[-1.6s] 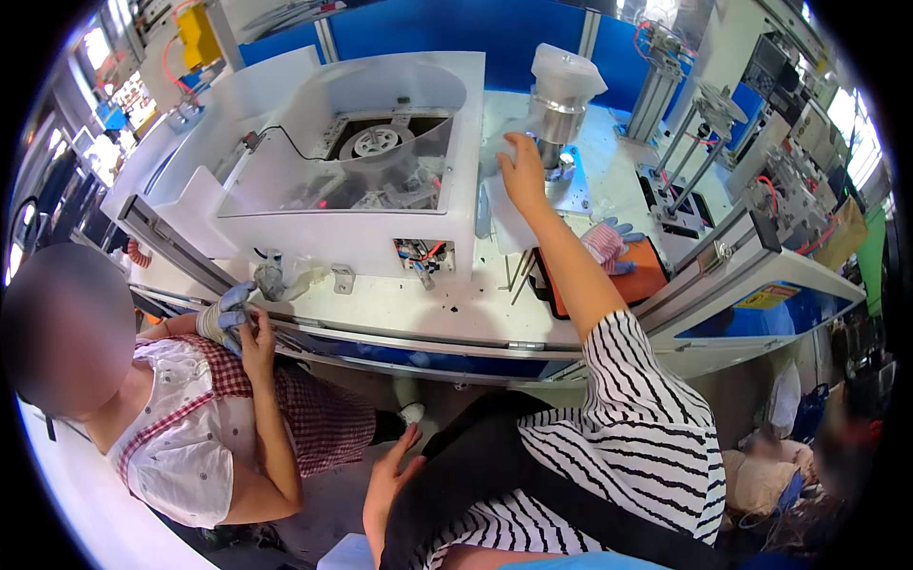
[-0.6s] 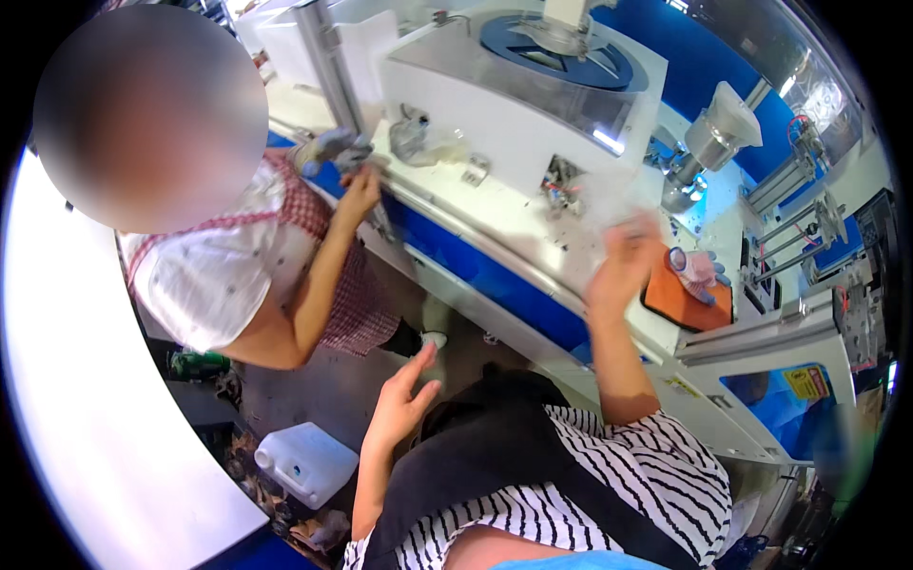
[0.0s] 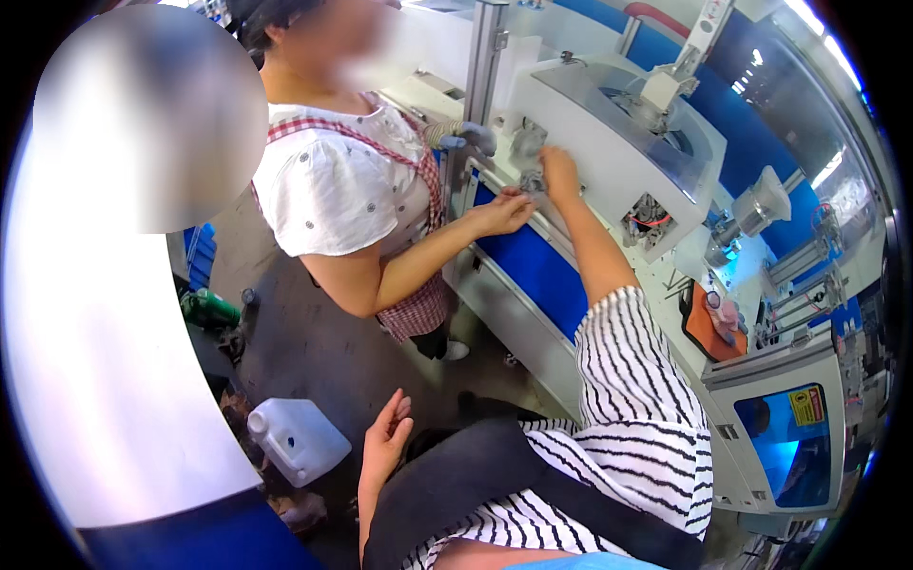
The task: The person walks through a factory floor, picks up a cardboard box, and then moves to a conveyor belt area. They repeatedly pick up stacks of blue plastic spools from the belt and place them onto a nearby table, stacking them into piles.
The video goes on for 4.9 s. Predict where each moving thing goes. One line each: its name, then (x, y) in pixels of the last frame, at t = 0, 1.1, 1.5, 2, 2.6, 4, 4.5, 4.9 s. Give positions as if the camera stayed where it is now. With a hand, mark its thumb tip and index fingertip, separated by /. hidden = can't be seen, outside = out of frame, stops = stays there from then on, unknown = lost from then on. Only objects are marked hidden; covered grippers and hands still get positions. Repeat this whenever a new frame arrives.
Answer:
crumpled clear plastic bag: (529, 147) (409, 388) (329, 388) (218, 352) (191, 226) (199, 88) (186, 78) (167, 87)
small clear plastic packet: (534, 181) (531, 286) (415, 367) (210, 341) (184, 215) (198, 86) hidden hidden
left hand: (410, 420)/(400, 392) (405, 385)/(396, 367) (322, 388)/(313, 375) (220, 353)/(211, 340) (197, 231)/(197, 226) (199, 89)/(197, 91) (184, 78)/(182, 79) (167, 83)/(165, 86)
right hand: (550, 160)/(552, 155) (545, 277)/(546, 257) (423, 357)/(415, 335) (230, 349)/(220, 335) (198, 224)/(187, 201) (203, 88)/(203, 86) (187, 79)/(188, 83) (168, 90)/(167, 93)

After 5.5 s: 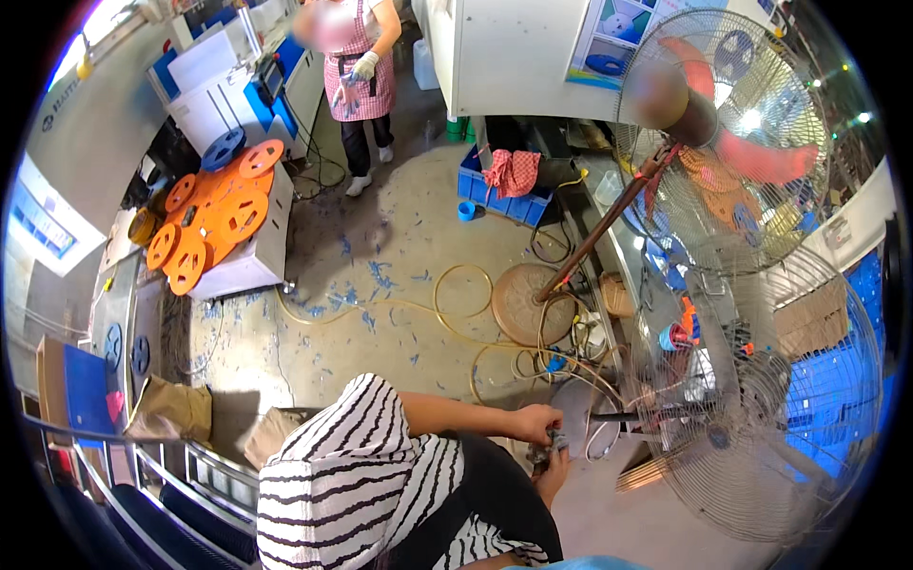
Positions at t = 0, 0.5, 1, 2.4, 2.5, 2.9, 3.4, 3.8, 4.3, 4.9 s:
crumpled clear plastic bag: (549, 445) (576, 553) outside outside (713, 549) outside (761, 479) (794, 406) (788, 375) (787, 248)
striped work glove with blue fingers: (347, 97) (347, 97) (347, 97) (697, 532) (705, 517) (766, 469) (792, 417) (794, 360) (802, 284) (778, 203)
left hand: (547, 442)/(555, 426) (580, 553)/(589, 542) (516, 440)/(505, 428) (688, 543)/(688, 540) (701, 524)/(702, 522) (762, 473)/(766, 468) (788, 424)/(796, 405) (793, 365)/(795, 348) (801, 288)/(801, 273) (779, 204)/(776, 195)
right hand: (553, 449)/(556, 435) (592, 546)/(587, 538) outside outside/(713, 569) (716, 551)/(715, 550) outside (764, 477)/(764, 476) (796, 403)/(796, 401) (791, 369)/(791, 372) (789, 246)/(788, 245)

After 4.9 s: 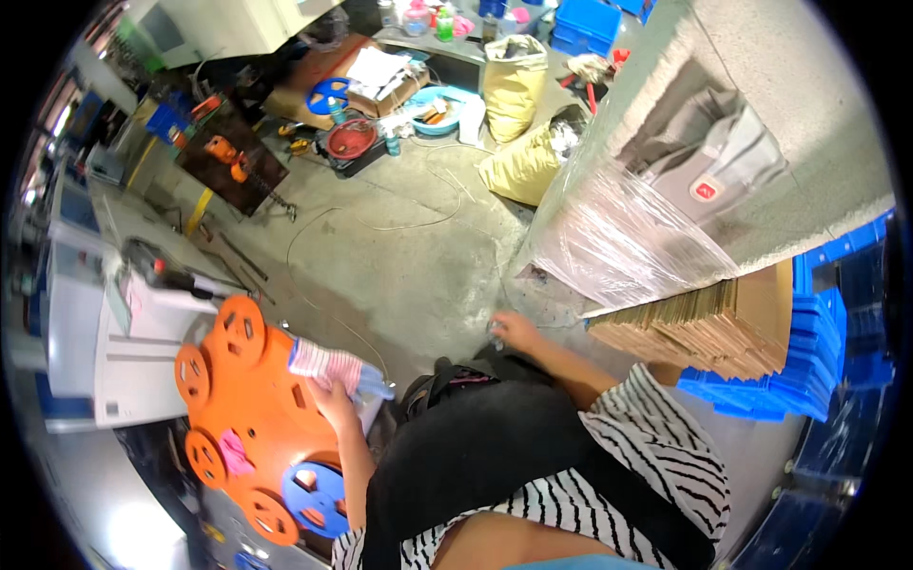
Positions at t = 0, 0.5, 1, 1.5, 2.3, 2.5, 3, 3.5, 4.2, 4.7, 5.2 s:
crumpled clear plastic bag: (496, 332) (520, 177) (557, 162) hidden hidden hidden hidden hidden hidden hidden hidden
striped work glove with blue fingers: (337, 369) (358, 159) (406, 59) outside (674, 21) (681, 23) (703, 38) (706, 30) (718, 34) (709, 26) (709, 10)
left hand: (336, 380)/(313, 364) (350, 188)/(337, 175) (391, 81)/(392, 71) (549, 20)/(557, 18) (667, 39)/(673, 39) (679, 44)/(684, 44) (693, 55)/(693, 56) (693, 39)/(697, 43) (716, 47)/(714, 50) (703, 36)/(700, 38) (700, 14)/(699, 18)
right hand: (494, 328)/(494, 318) (526, 170)/(530, 174) (554, 168)/(568, 170) (597, 92)/(603, 97) (667, 49)/(666, 48) (680, 47)/(678, 45) (699, 47)/(699, 48) (699, 32)/(699, 32) (714, 38)/(714, 39) (710, 31)/(709, 32) (710, 17)/(709, 16)

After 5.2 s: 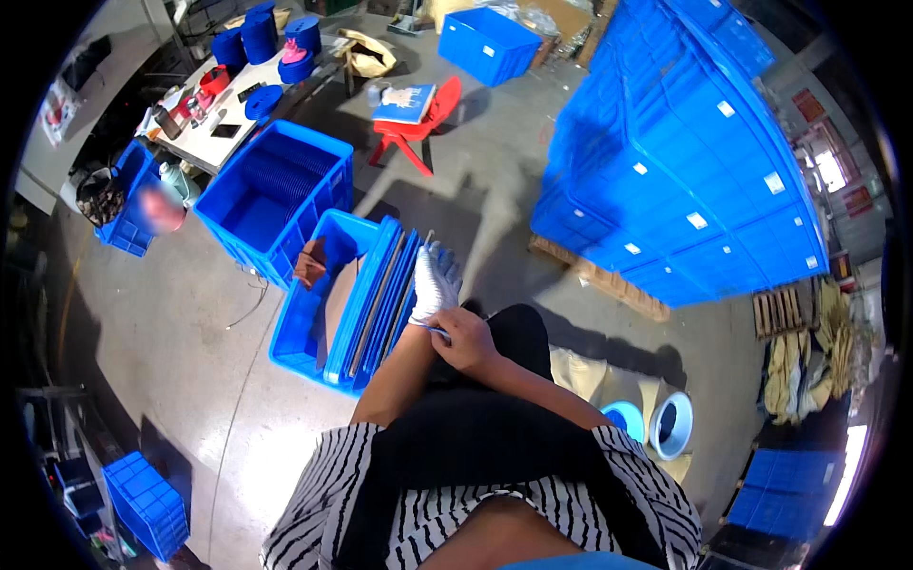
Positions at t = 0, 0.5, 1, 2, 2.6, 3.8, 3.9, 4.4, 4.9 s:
striped work glove with blue fingers: (435, 285) (458, 161) hidden hidden hidden hidden hidden hidden hidden
left hand: (428, 247)/(444, 244) (435, 136)/(436, 140) (415, 149)/(409, 155) (419, 68)/(403, 73) (333, 3)/(333, 9) outside outside outside outside
right hand: (436, 332)/(437, 323) (494, 180)/(495, 180) (519, 84)/(517, 85) (444, 2)/(444, 5) outside outside outside outside outside

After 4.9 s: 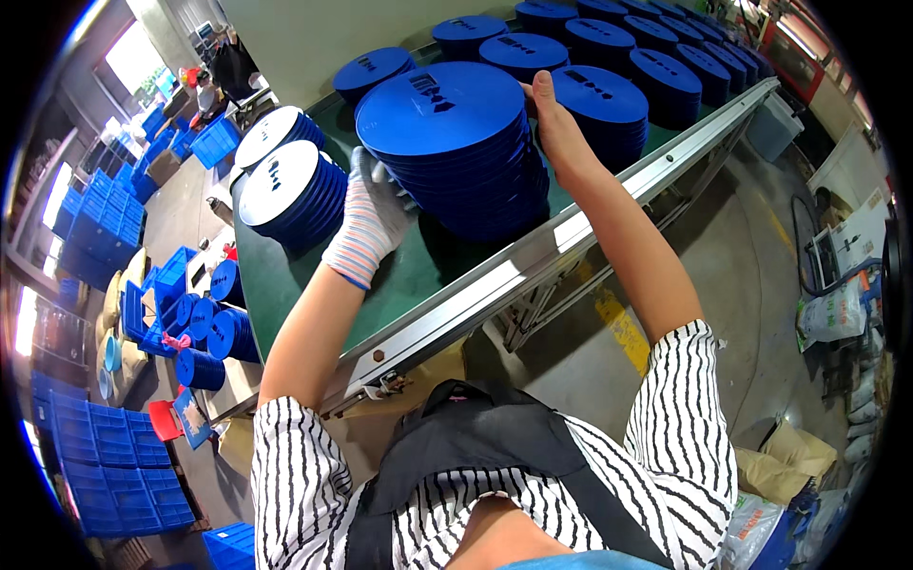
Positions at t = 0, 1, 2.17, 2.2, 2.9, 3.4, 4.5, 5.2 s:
stack of blue plastic spools: (447, 135) (504, 24) (561, 27) (565, 25) (583, 17) outside (221, 382) (250, 361)
stack of blue plastic spools: (485, 204) (543, 99) (582, 84) (586, 83) (585, 82) (331, 67) hidden hidden
stack of blue plastic spools: (599, 114) (599, 114) (578, 137) (581, 137) (589, 147) (399, 159) hidden hidden
left hand: (361, 144)/(398, 150) (419, 9)/(470, 13) (523, 60)/(539, 88) (527, 60)/(544, 87) (491, 71)/(535, 61) (226, 157)/(282, 130) unknown
right hand: (543, 72)/(512, 83) (623, 23)/(579, 36) (656, 67)/(629, 76) (657, 70)/(627, 79) (628, 75)/(605, 91) (430, 21)/(390, 65) (249, 342)/(251, 354) (283, 334)/(288, 331)

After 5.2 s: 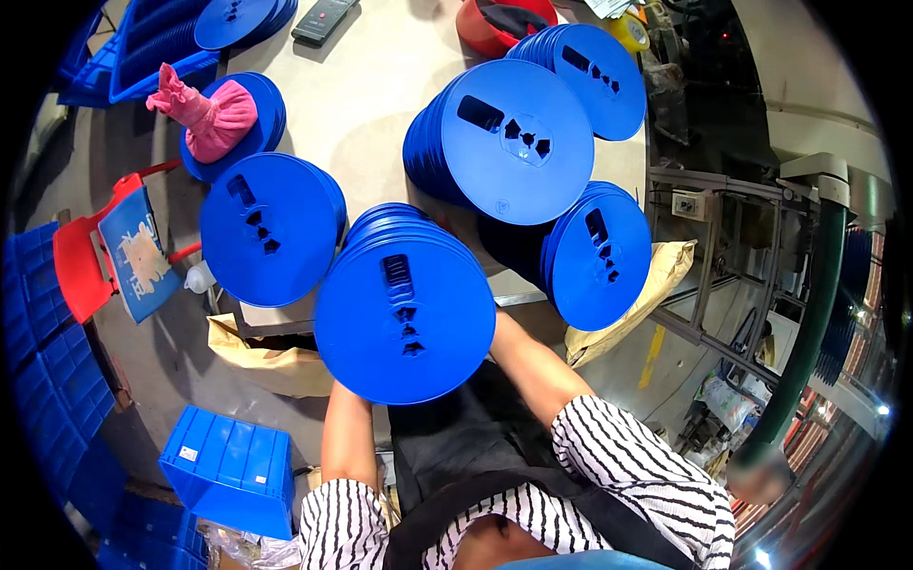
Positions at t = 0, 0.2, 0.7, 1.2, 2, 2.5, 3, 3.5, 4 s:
stack of blue plastic spools: (405, 311) (419, 309) (405, 300) (376, 297) stops
stack of blue plastic spools: (830, 311) (830, 311) (830, 311) (830, 311) (830, 311) (830, 311) (830, 311) (812, 276) (848, 321)
right hand: (450, 242)/(442, 222) (456, 235)/(438, 219) (467, 238)/(447, 221) (517, 341)/(502, 340) (608, 445)/(602, 439) (777, 423)/(779, 415) (821, 319)/(816, 306) (828, 290)/(822, 275) (854, 331)/(852, 318)

